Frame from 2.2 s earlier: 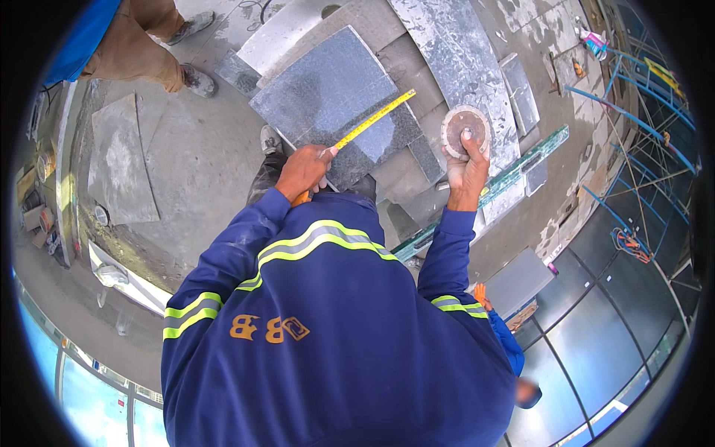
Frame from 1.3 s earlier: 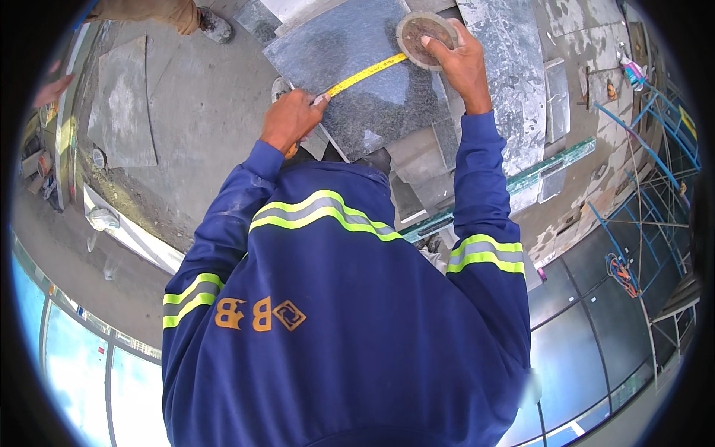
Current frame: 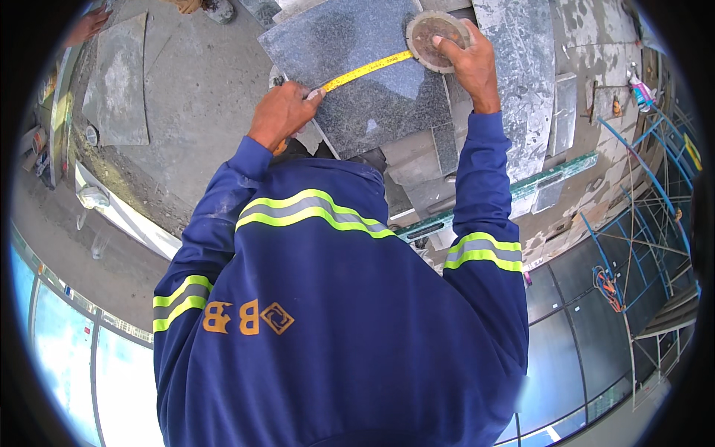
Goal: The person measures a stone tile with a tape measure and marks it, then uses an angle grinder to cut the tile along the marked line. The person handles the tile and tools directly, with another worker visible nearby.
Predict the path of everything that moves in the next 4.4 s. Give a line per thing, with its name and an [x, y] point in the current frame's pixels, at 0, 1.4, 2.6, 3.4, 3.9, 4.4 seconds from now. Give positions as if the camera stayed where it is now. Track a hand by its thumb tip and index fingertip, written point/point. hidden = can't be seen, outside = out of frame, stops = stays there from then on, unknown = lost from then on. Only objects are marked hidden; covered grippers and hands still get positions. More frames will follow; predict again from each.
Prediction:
yellow tape measure: [280, 145] [280, 143] [332, 109] [378, 106] [394, 109] [498, 75]
rusty round cutting disc: [437, 41] [427, 45] [491, 150] [441, 147] stops
green spirit level: [514, 192] [514, 192] [514, 192] [492, 184] stops
left hand: [321, 93]/[308, 109] [322, 93]/[306, 114] [371, 128]/[344, 82] [400, 164]/[428, 134] [379, 114]/[413, 94] [489, 102]/[509, 90]
right hand: [435, 37]/[440, 30] [428, 46]/[435, 37] [485, 136]/[498, 134] [442, 191]/[456, 210] [451, 190]/[469, 211] [434, 210]/[446, 222]

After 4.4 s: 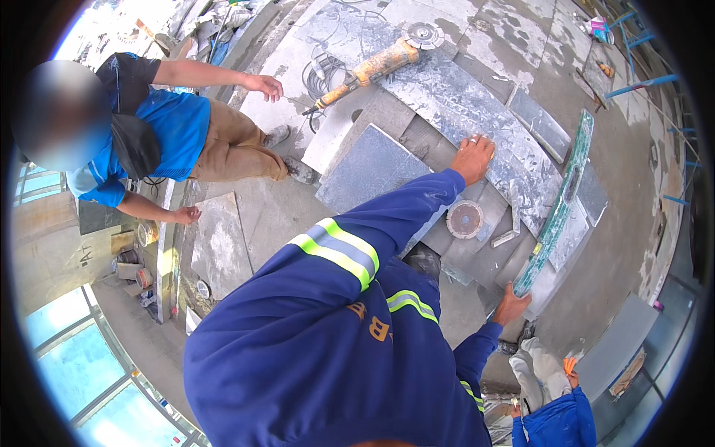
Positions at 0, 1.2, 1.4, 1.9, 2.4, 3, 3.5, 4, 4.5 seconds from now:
yellow tape measure: [475, 142] [487, 153] stops
rusty round cutting disc: [465, 219] [465, 219] [465, 219] [465, 219] [472, 226] [427, 194] [412, 202] [468, 196] [376, 236]
green spirit level: [553, 229] [422, 197] [422, 195] [423, 190] [418, 168] [412, 157] [404, 147] [409, 151] [403, 156]
left hand: [487, 166]/[491, 146] [365, 163]/[331, 127] [364, 165]/[329, 131] [364, 165]/[327, 131] [368, 162]/[330, 131] stops
right hand: [509, 284]/[526, 291] [471, 287]/[488, 262] [474, 288]/[489, 261] [479, 284]/[493, 259] [480, 225]/[481, 217] [436, 203]/[446, 204] [417, 211]/[428, 208] [474, 204]/[485, 197] [380, 242]/[386, 236]

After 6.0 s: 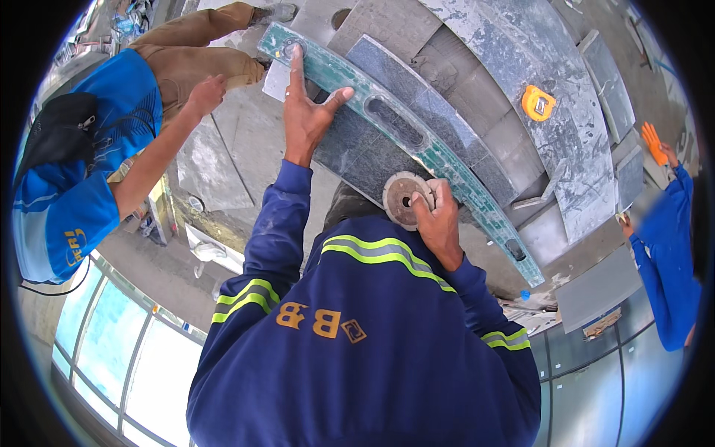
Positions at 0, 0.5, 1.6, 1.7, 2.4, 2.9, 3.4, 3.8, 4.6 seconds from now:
rusty round cutting disc: [408, 200] [431, 127] [441, 115] [437, 122] [439, 110] [441, 106] [440, 104] [435, 101] [419, 92]
green spirit level: [427, 148] [450, 187] [380, 169] stops
left hand: [357, 91]/[298, 50] [361, 85]/[312, 59] [417, 126]/[359, 67] [418, 130]/[360, 70] [418, 119]/[359, 61] [419, 116]/[359, 56] unknown
right hand: [418, 190]/[428, 181] [430, 123]/[434, 112] [440, 113]/[444, 99] [441, 120]/[444, 104] [444, 111]/[446, 95] [443, 103]/[446, 87] [442, 103]/[448, 86] [439, 102]/[444, 87] [417, 94]/[426, 78]

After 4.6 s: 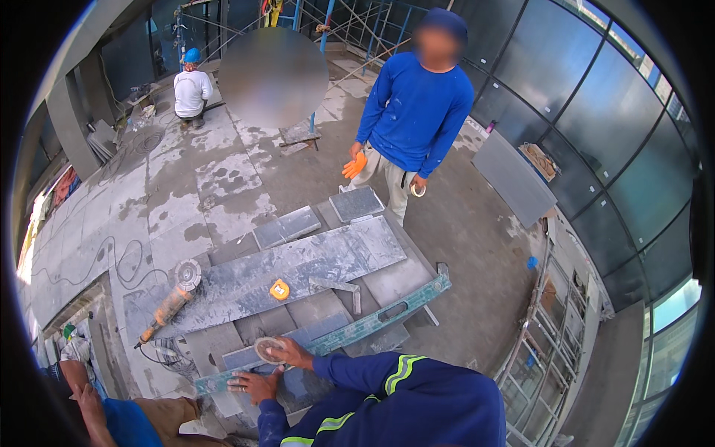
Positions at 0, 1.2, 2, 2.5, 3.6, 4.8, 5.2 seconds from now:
rusty round cutting disc: [270, 350] [271, 350] [271, 349] [270, 340] [258, 357] [335, 370] [335, 377]
right hand: [268, 351]/[266, 343] [269, 351]/[268, 343] [269, 349]/[267, 340] [268, 340]/[267, 335] [259, 355]/[258, 353] [329, 366]/[333, 366] [330, 372]/[334, 376]

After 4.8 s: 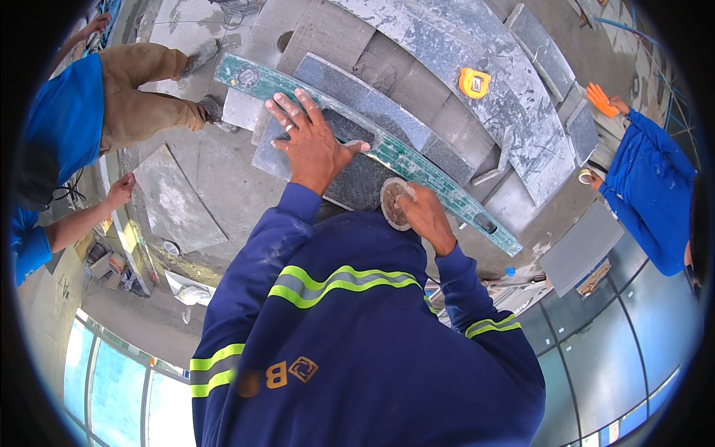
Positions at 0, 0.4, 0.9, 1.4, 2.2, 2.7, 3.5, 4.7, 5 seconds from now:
rusty round cutting disc: [398, 203] [385, 199] [390, 189] [354, 113] [277, 71] [338, 110] [311, 91] [469, 179] [465, 141]
right hand: [400, 196]/[398, 193] [388, 192]/[382, 194] [400, 181]/[392, 172] [369, 120]/[362, 105] [295, 81]/[296, 78] [350, 114]/[348, 109] [324, 100]/[326, 94] [456, 177]/[459, 170] [467, 132]/[474, 128]

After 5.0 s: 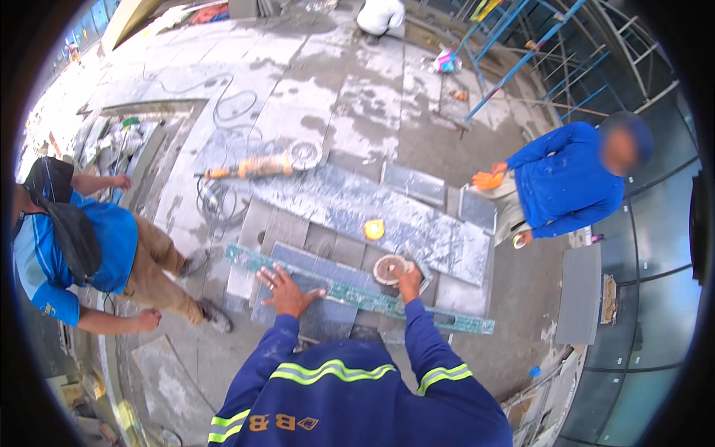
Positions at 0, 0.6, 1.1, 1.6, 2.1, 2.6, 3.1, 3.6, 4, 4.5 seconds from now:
green spirit level: [352, 296] [360, 290] [352, 299] [463, 261] [461, 248] [454, 235] [458, 231] stops
orange angle grinder: [265, 167] [265, 167] [265, 167] [265, 167] [265, 167] [265, 167] [276, 156] [263, 170] [170, 249] [172, 431]
left hand: [326, 293]/[275, 264] [320, 288]/[277, 257] [296, 302]/[252, 277] [300, 310]/[267, 284] [294, 315]/[261, 287] [279, 310]/[255, 298] [270, 175]/[268, 139] [269, 192]/[261, 173] [214, 237]/[189, 225] [202, 360]/[183, 357]
right hand: [395, 267]/[400, 264] [373, 305]/[382, 284] [380, 322]/[392, 304] [447, 308]/[465, 305] [452, 284]/[470, 286] [442, 277]/[456, 266] [338, 289]/[335, 279] [336, 283]/[333, 277] [267, 298]/[263, 266] [225, 399]/[211, 369]

